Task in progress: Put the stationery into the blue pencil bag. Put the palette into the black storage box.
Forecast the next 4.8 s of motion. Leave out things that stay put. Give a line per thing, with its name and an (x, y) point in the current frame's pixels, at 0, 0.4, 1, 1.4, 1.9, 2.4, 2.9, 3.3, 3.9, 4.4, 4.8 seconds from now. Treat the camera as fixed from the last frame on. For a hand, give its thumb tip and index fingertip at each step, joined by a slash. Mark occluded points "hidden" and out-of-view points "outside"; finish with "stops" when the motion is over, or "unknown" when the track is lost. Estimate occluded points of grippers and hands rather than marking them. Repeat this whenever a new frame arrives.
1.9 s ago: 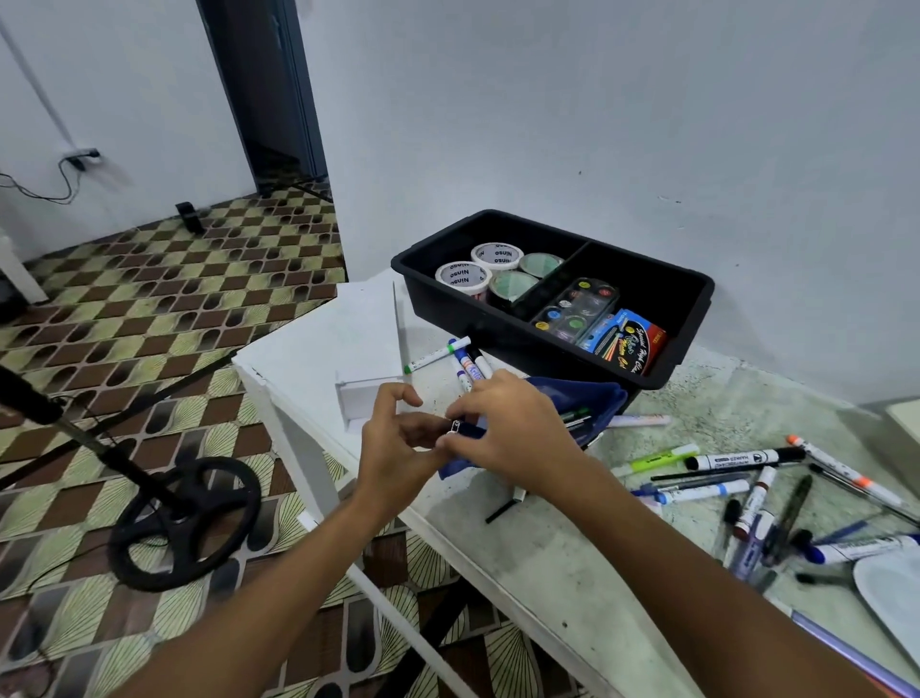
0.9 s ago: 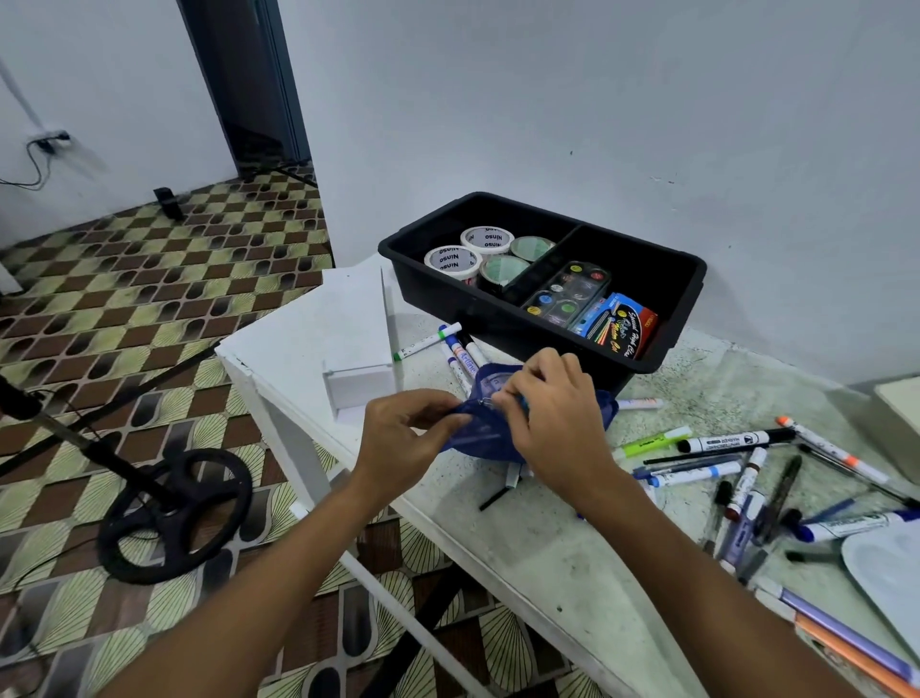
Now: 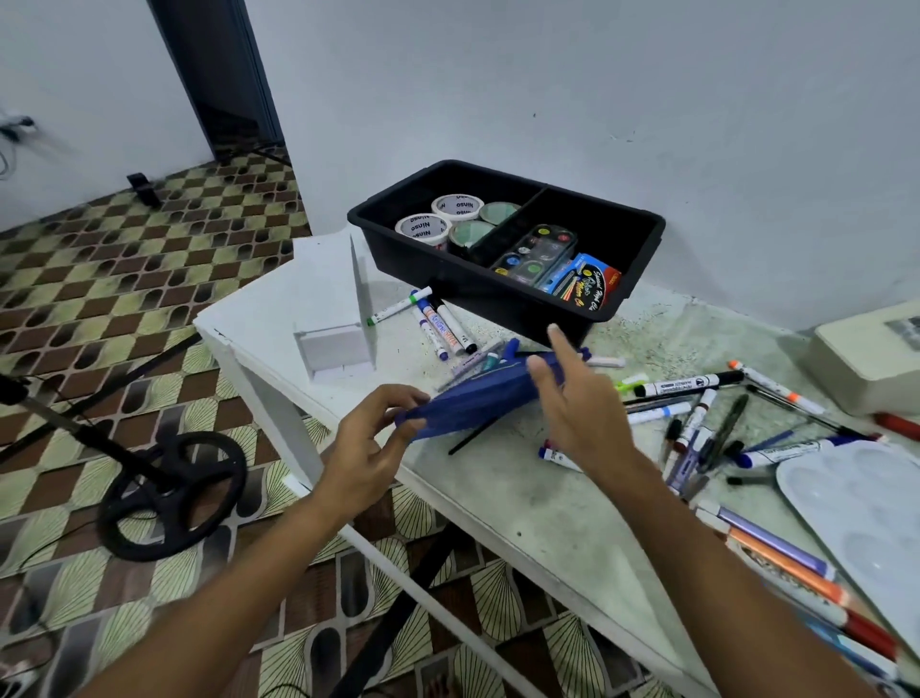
blue pencil bag: (489, 394) (526, 429) (534, 300) (580, 240) (587, 273) (583, 274) (583, 271) (595, 272) stops
white paint palette: (862, 525) (862, 525) (862, 525) (862, 525) (862, 525) (862, 525) (862, 525) (862, 525) outside outside (819, 278)
left hand: (420, 415)/(425, 406) (500, 506)/(493, 489) (524, 331)/(524, 253) (570, 261)/(587, 208) (582, 297)/(591, 249) (569, 300)/(577, 264) (589, 273)/(605, 240) (804, 456)/(820, 412) (870, 575)/(889, 483) outside (763, 281)/(735, 221)
right hand: (532, 356)/(548, 325) (514, 424)/(532, 374) (543, 300)/(549, 240) (615, 258)/(627, 232) (611, 276)/(621, 258) (615, 273)/(617, 263) (630, 287)/(641, 262) (890, 483)/(907, 443) outside outside (866, 301)/(915, 230)

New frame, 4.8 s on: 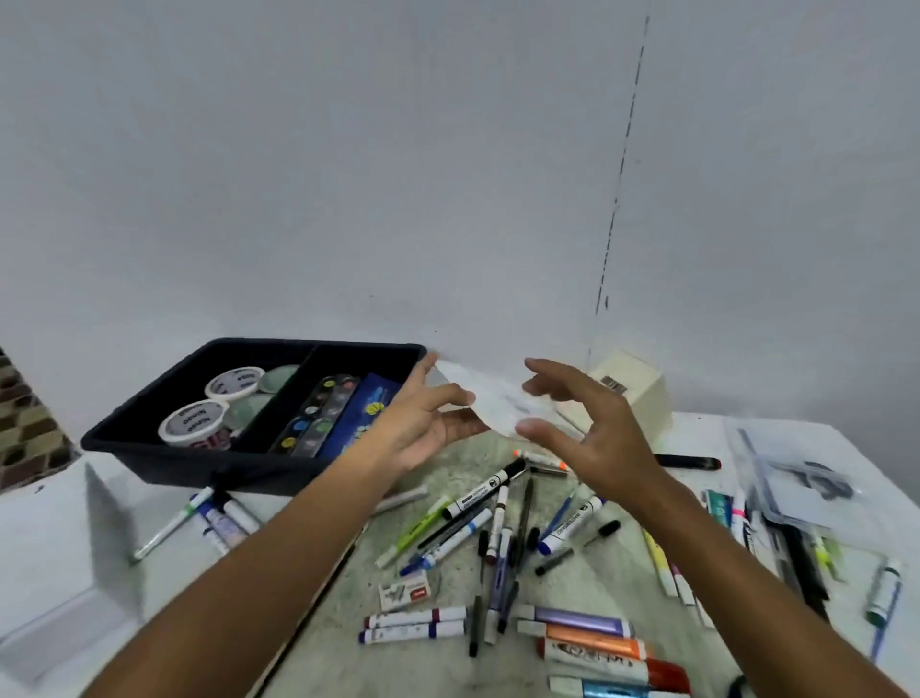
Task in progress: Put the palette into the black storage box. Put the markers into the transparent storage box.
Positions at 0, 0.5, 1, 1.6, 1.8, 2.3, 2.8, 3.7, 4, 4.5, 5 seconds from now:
white paint palette: (496, 400) (370, 401) (325, 402) (328, 417) (319, 414) (367, 419) stops
transparent hinged storage box: (798, 482) (798, 482) (798, 482) (798, 482) (798, 482) (798, 482) (798, 482) (765, 489) (789, 552) outside outside
left hand: (474, 405)/(448, 356) (312, 409)/(317, 349) (324, 427)/(333, 384) (326, 457)/(342, 421) (351, 431)/(359, 404) (639, 482)/(645, 451) (814, 513)/(768, 452) (703, 439)/(663, 404) (740, 561)/(690, 441) outside/(827, 589) outside/(844, 658)
right hand: (515, 420)/(522, 362) (414, 402)/(412, 377) (350, 404)/(372, 376) (360, 424)/(370, 406) (384, 404)/(390, 392) (676, 451)/(675, 435) (887, 526)/(891, 495) (900, 497)/(894, 465) (911, 523)/(886, 487) outside outside

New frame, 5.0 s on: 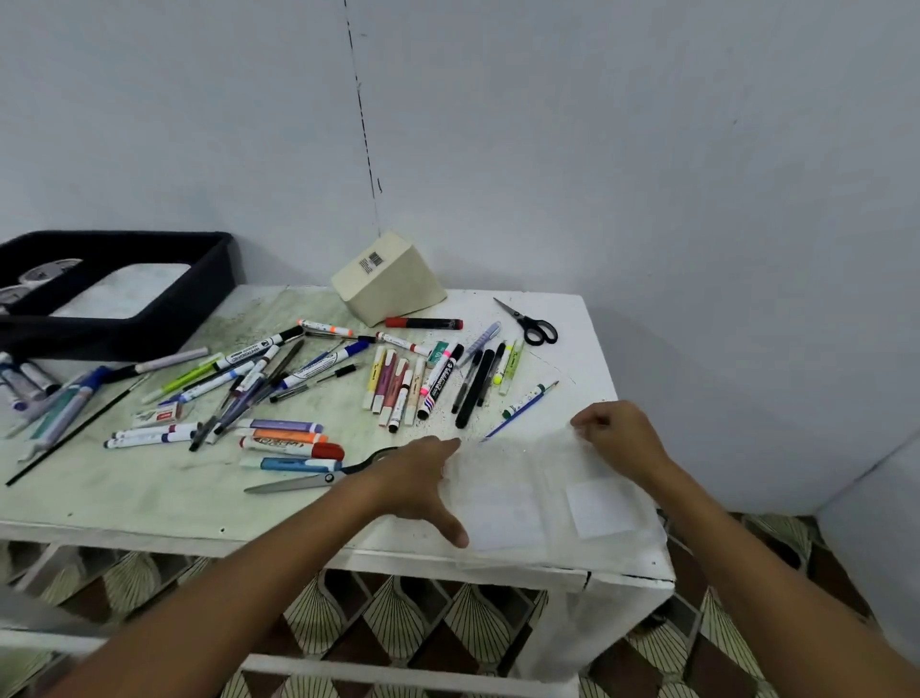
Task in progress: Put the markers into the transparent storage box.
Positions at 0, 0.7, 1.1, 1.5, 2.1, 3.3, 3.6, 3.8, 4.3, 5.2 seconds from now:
white marker with pink ends: (436, 371) (436, 371) (436, 371) (431, 377) (446, 429) (447, 498) stops
white marker with yellow ends: (502, 366) (502, 366) (502, 366) (502, 348) (466, 410) (461, 498) stops
white marker with red ends: (404, 344) (404, 344) (404, 344) (404, 344) (404, 344) (404, 344) (404, 344) (404, 344) (404, 344) (395, 326)
left hand: (469, 541)/(458, 435) (435, 408)/(431, 370) (453, 361)/(457, 330) (448, 362)/(455, 339) (445, 411)/(447, 388) (454, 499)/(459, 439) (453, 499)/(455, 442) (453, 500)/(455, 443) (391, 400)/(390, 378) (391, 335)/(396, 319)
right hand: (586, 430)/(571, 430) (528, 374)/(522, 352) (489, 375)/(511, 333) (490, 361)/(505, 323) (466, 399)/(462, 374) (448, 489)/(455, 445) (446, 484)/(452, 440) (446, 484)/(451, 441) (436, 381)/(437, 379) (398, 314)/(400, 309)

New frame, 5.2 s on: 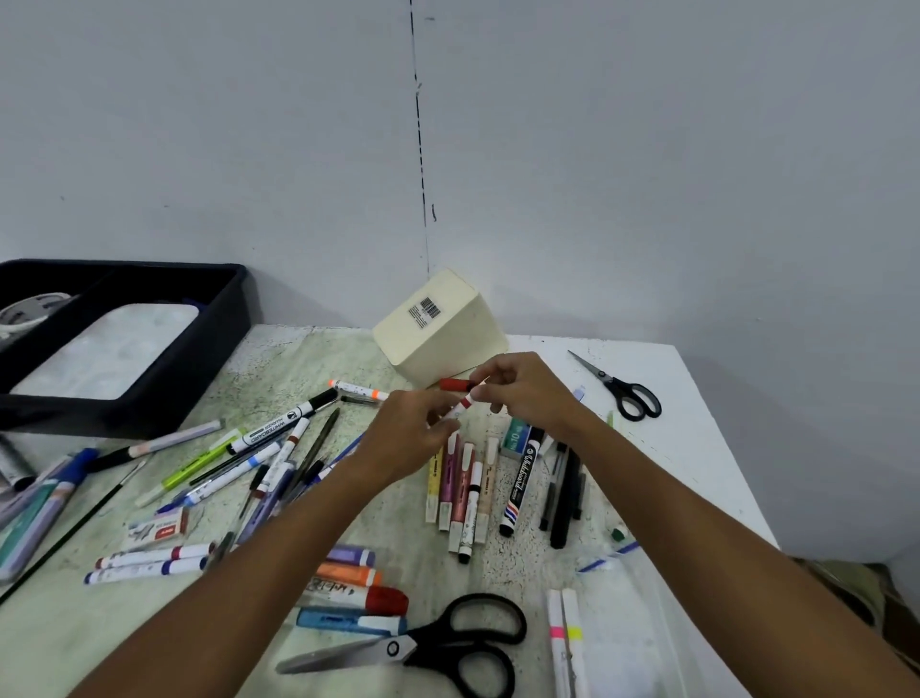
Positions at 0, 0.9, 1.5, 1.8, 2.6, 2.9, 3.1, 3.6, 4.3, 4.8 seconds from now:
white marker with red ends: (463, 403) (418, 450) (592, 611) (595, 645) (589, 667) (586, 670) (593, 673) (588, 677) (585, 667) (585, 667)
white marker with black ends: (470, 512) (470, 498) (627, 616) (639, 661) (621, 670) (618, 673) (612, 676) (612, 683) (604, 665) (604, 665)
white marker with dark green ends: (620, 533) (620, 533) (620, 533) (620, 533) (620, 533) (620, 533) (620, 533) (620, 533) (620, 533) (633, 510)
left hand: (460, 418)/(465, 394) (433, 458)/(427, 389) (637, 655)/(599, 535) (657, 697)/(606, 551) (610, 638)/(591, 586) (620, 644)/(585, 575) (628, 680)/(594, 581) outside/(592, 594) outside/(589, 589) (497, 538)/(487, 495)
right hand: (471, 393)/(472, 383) (460, 486)/(473, 442) (618, 581)/(622, 547) (632, 625)/(631, 583) (616, 628)/(615, 590) (615, 634)/(611, 593) (616, 646)/(608, 586) outside/(595, 589) (603, 649)/(599, 577) (624, 497)/(670, 481)

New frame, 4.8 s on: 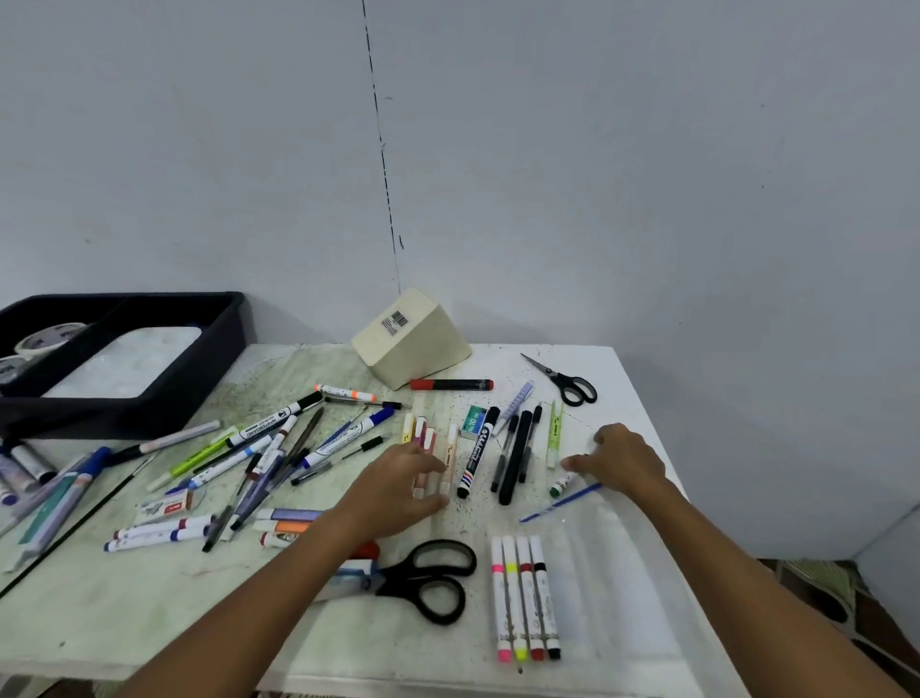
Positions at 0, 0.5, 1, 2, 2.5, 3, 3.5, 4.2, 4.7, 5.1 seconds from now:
white marker with orange ends: (349, 394) (349, 394) (348, 395) (393, 457) (558, 588) (565, 607) (568, 613) (567, 622) stops
white marker with dark green ends: (571, 476) (507, 433) (406, 424) (488, 476) (585, 588) (580, 608) (582, 612) (583, 622) stops
left hand: (451, 494)/(445, 464) (352, 442)/(351, 424) (324, 390)/(339, 371) (393, 480)/(401, 402) (574, 617)/(554, 511) (575, 619)/(552, 508) (578, 620)/(556, 534) (570, 619)/(552, 539) (540, 579)/(523, 516) (276, 497)/(277, 478)
right hand: (558, 461)/(598, 449) (504, 420)/(514, 392) (401, 417)/(408, 388) (484, 464)/(482, 428) (575, 570)/(567, 525) (572, 587)/(561, 521) (573, 594)/(558, 530) (569, 599)/(554, 524) (531, 541)/(528, 491) (367, 478)/(369, 451)

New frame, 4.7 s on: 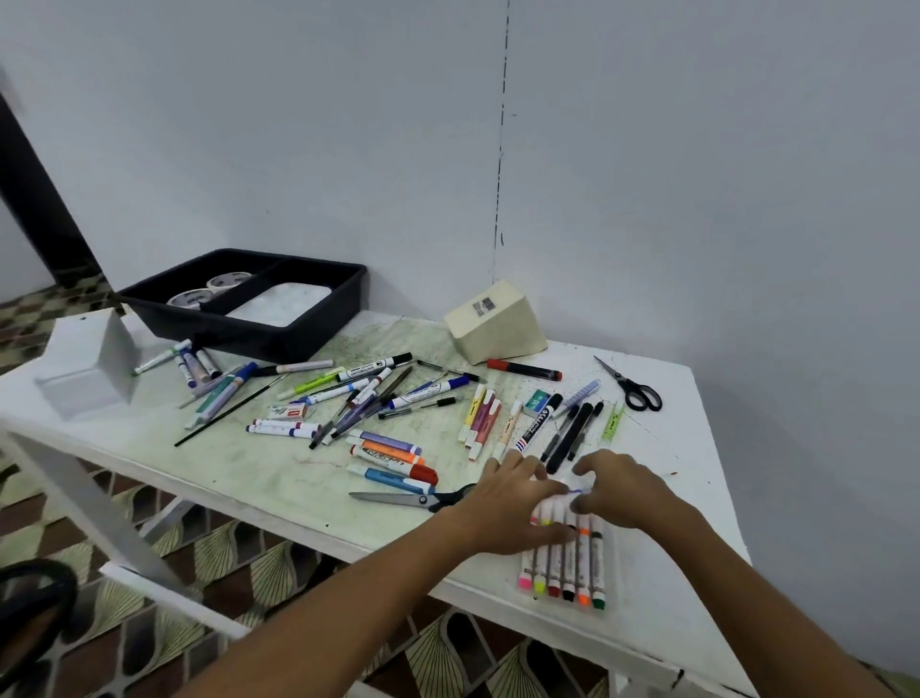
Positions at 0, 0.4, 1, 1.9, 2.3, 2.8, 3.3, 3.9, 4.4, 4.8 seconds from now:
white marker with light blue ends: (336, 390) (336, 390) (346, 386) (339, 361) (389, 383) (584, 487) (631, 554) (632, 566) (627, 577) (626, 580)
white marker with brown ends: (371, 387) (371, 387) (368, 383) (364, 369) (417, 376) (615, 488) (651, 562) (646, 568) (644, 582) (641, 584)
left hand: (568, 532)/(564, 482) (368, 418)/(371, 407) (331, 391)/(342, 380) (331, 368)/(323, 329) (387, 392)/(395, 349) (582, 508)/(589, 446) (646, 571)/(640, 491) (645, 576)/(651, 517) (648, 594)/(637, 513) (642, 596)/(631, 520)
right hand: (567, 503)/(574, 465) (439, 421)/(444, 403) (354, 392)/(378, 381) (362, 376)/(374, 350) (416, 378)/(426, 348) (614, 490)/(619, 447) (648, 560)/(647, 509) (645, 563)/(645, 510) (641, 587)/(640, 515) (636, 589)/(636, 518)

